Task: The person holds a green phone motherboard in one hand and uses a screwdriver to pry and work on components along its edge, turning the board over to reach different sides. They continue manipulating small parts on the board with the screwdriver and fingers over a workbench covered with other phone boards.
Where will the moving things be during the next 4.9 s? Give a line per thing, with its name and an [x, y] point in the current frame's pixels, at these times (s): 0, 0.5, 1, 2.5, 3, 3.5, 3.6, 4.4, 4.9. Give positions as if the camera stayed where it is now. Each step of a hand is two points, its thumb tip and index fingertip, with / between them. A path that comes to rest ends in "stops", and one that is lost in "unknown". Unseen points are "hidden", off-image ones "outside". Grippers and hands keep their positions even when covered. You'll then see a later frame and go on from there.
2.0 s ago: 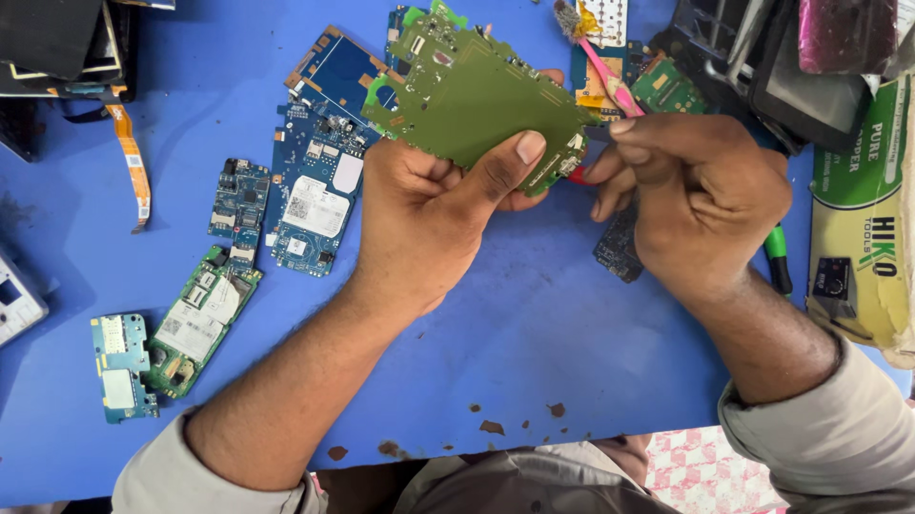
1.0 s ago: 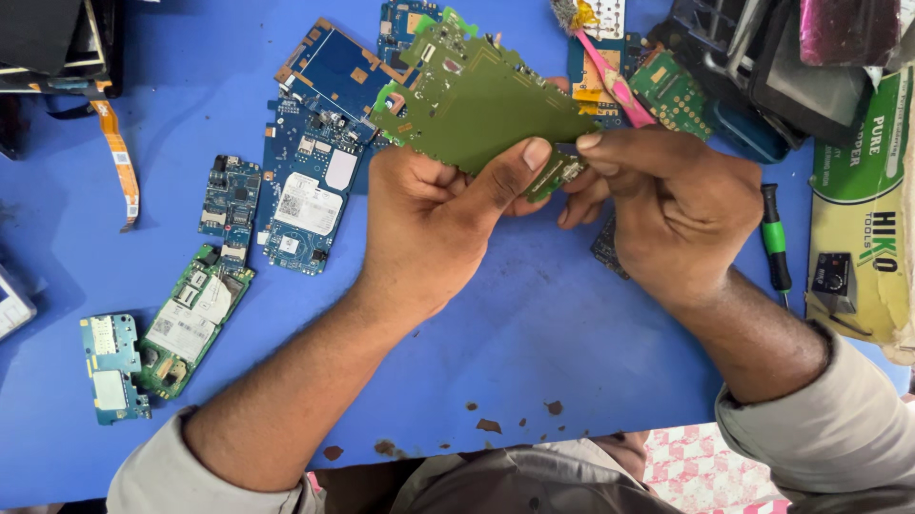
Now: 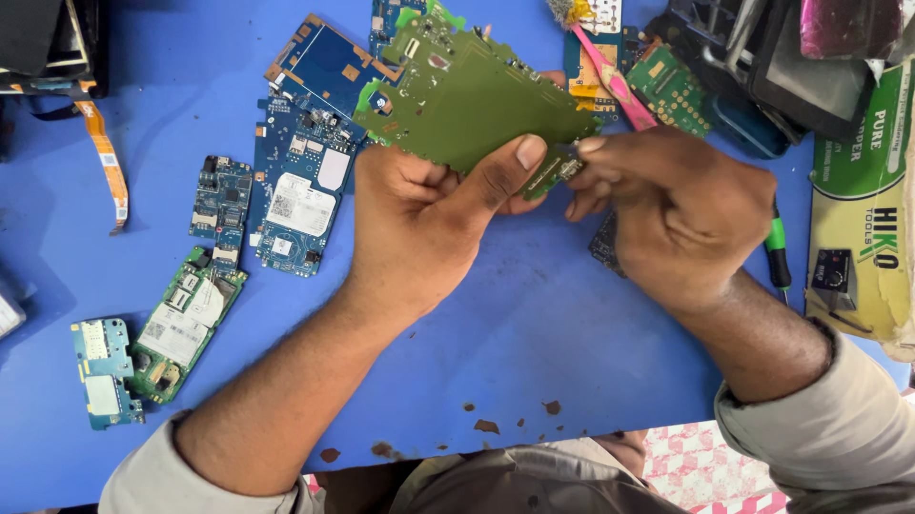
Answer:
small dark metal prying blade: [566, 150] [599, 123] [597, 126] [577, 134] [539, 184] [588, 133] [579, 135] [577, 139] [567, 140]
left hand: [528, 149]/[541, 139] [521, 147]/[534, 138] [522, 146]/[535, 137] [519, 144]/[533, 122] [523, 149]/[539, 125] [518, 142]/[533, 120] [518, 142]/[534, 120] [515, 141]/[530, 123] [513, 139]/[527, 115]
right hand: [633, 142]/[606, 142] [636, 119]/[628, 123] [631, 122]/[624, 119] [618, 133]/[602, 127] [594, 175]/[570, 178] [629, 131]/[616, 127] [628, 128]/[608, 127] [632, 131]/[604, 128] [613, 135]/[589, 142]

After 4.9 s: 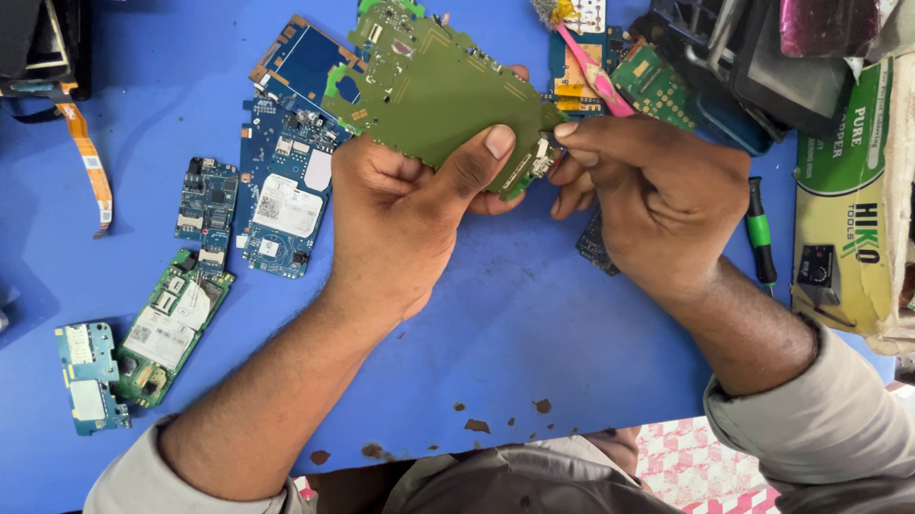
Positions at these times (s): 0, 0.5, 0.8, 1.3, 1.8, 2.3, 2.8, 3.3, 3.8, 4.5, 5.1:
small dark metal prying blade: [550, 137] [549, 140] [549, 142] [546, 141] [556, 134] [560, 129] [564, 128] [563, 122] [564, 133] stops
left hand: [496, 137]/[510, 113] [499, 137]/[513, 121] [501, 138]/[515, 124] [502, 143]/[517, 132] [498, 137]/[513, 128] [503, 130]/[514, 102] [497, 126]/[508, 94] [497, 127]/[504, 96] [502, 130]/[512, 100] [507, 132]/[517, 105] [510, 131]/[521, 103]
right hand: [596, 132]/[572, 139] [583, 139]/[567, 140] [578, 141]/[564, 142] [573, 140]/[560, 141] [586, 133]/[581, 119] [581, 134]/[589, 130] [588, 128]/[591, 117] [592, 125]/[589, 117] [599, 133]/[592, 129] stops

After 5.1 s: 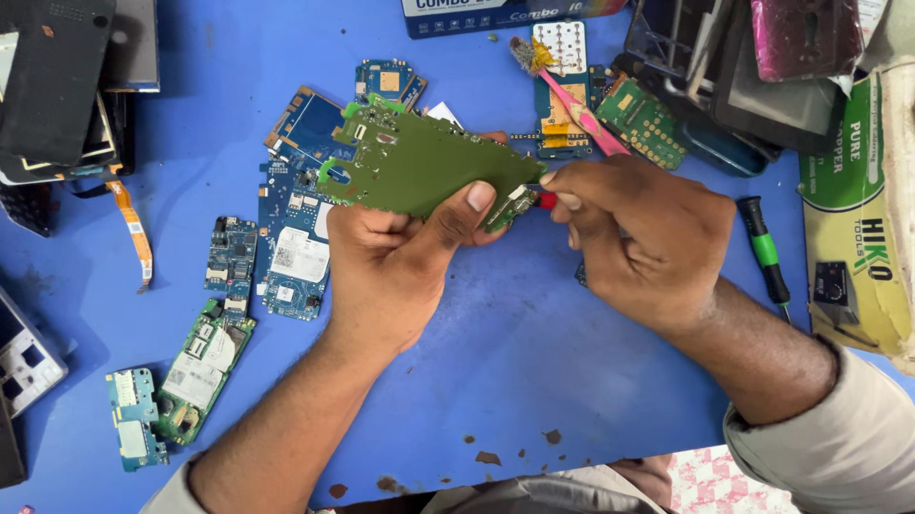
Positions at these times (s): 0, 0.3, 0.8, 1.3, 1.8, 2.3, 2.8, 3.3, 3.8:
olive green phone motherboard: [426, 166] [427, 168] [428, 162] [425, 158] [420, 155] [421, 161] [416, 155] [421, 152] [435, 145]
small dark metal prying blade: [536, 188] [533, 190] [529, 197] [545, 172] [528, 186] [518, 195] [536, 176] [523, 186] [552, 154]
left hand: [481, 189]/[492, 160] [481, 197]/[488, 175] [477, 196]/[492, 177] [473, 190]/[485, 168] [470, 186]/[485, 169] [474, 193]/[488, 179] [464, 183]/[480, 172] [468, 183]/[483, 173] [477, 171]/[494, 170]
right hand: [576, 178]/[559, 177] [595, 182]/[552, 181] [587, 185]/[544, 187] [607, 165]/[568, 162] [583, 175]/[542, 174] [576, 183]/[532, 192] [574, 170]/[555, 170] [563, 176]/[541, 180] [579, 156]/[576, 148]

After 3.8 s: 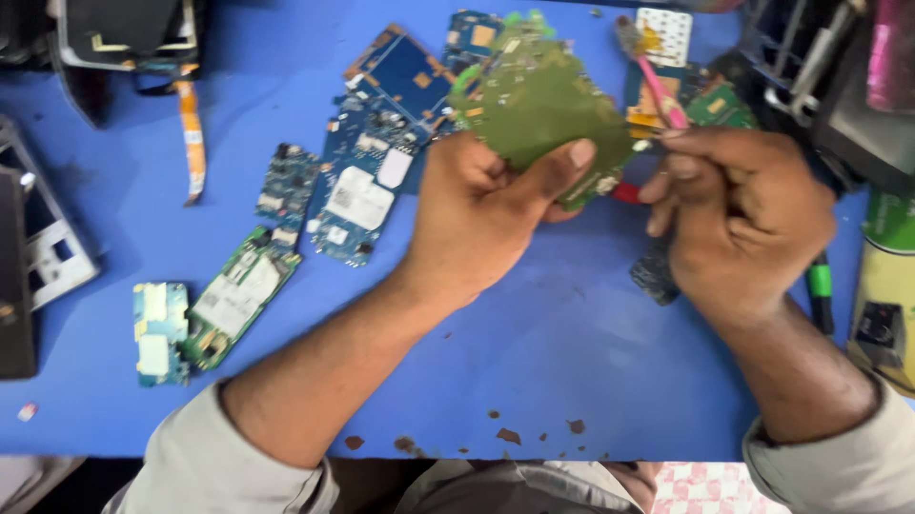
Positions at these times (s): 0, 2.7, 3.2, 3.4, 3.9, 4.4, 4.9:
olive green phone motherboard: [543, 111] hidden hidden hidden [594, 155] [581, 139] [565, 140]

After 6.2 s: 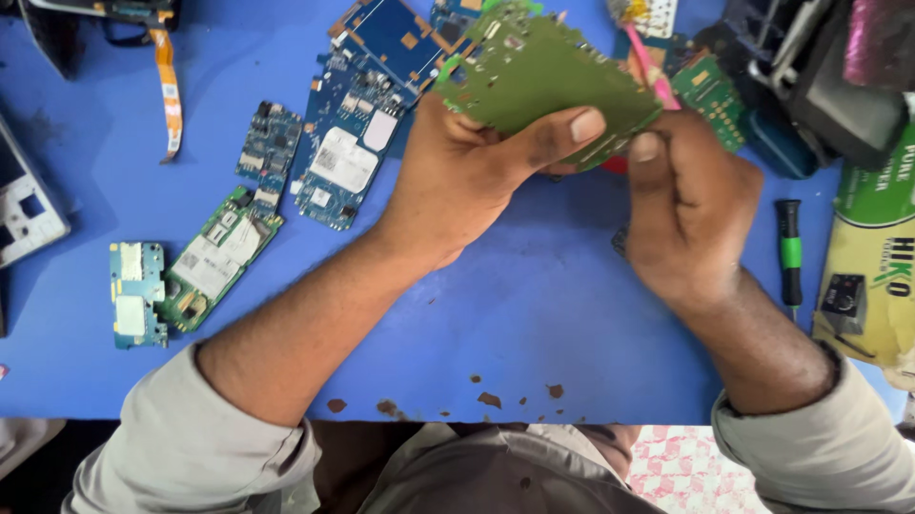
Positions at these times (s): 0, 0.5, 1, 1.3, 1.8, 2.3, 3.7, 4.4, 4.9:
olive green phone motherboard: [550, 83] [589, 100] [629, 183] [584, 225] [562, 162] [550, 157] [560, 175] [564, 173] [569, 173]
left hand: [584, 122]/[594, 102] [601, 173]/[614, 137] [608, 159]/[637, 132] [630, 188]/[615, 170] [574, 107]/[594, 80] [548, 105]/[565, 88] [568, 135]/[572, 106] [570, 138]/[574, 108] [574, 143]/[572, 111]
right hand: [647, 134]/[638, 148] [676, 110]/[666, 136] [719, 128]/[703, 128] [670, 154]/[662, 153] [658, 101]/[643, 73] [651, 113]/[641, 102] [629, 135]/[648, 124] stops

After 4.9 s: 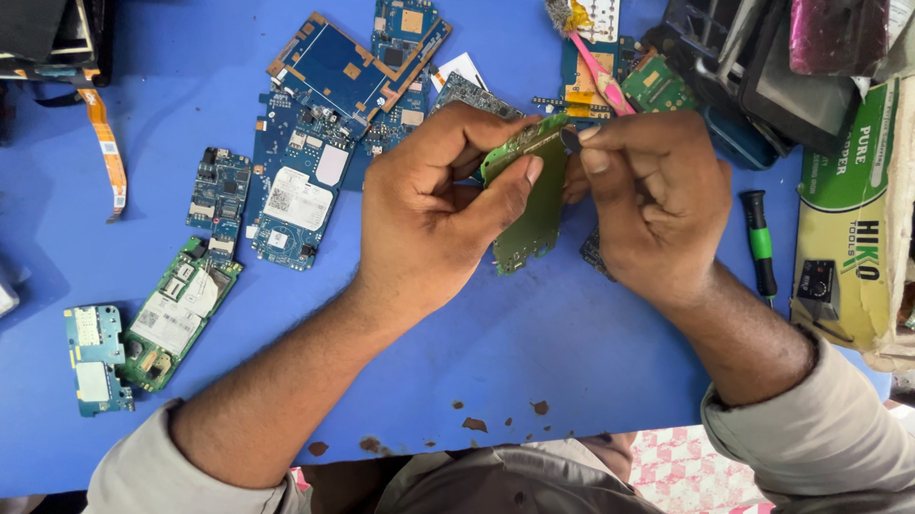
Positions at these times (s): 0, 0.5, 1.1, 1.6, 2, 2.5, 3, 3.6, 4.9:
olive green phone motherboard: [529, 197] [529, 205] [528, 201] [532, 213] [534, 222] [534, 209] [529, 204] [517, 179] [533, 170]
small dark metal prying blade: [570, 140] [565, 147] [564, 144] [562, 151] [558, 159] [569, 147] [557, 151] [577, 124] [568, 118]
left hand: [530, 166]/[524, 134] [534, 179]/[527, 146] [531, 167]/[523, 148] [532, 179]/[526, 150] [536, 184]/[532, 156] [528, 177]/[524, 155] [526, 170]/[520, 149] [508, 144]/[512, 118] [523, 155]/[543, 88]
right hand: [590, 149]/[611, 141] [582, 153]/[597, 147] [585, 151]/[598, 141] [586, 156]/[592, 149] [588, 161]/[579, 157] [585, 157]/[602, 142] [576, 163]/[588, 148] [597, 134]/[595, 116] [594, 126]/[598, 119]

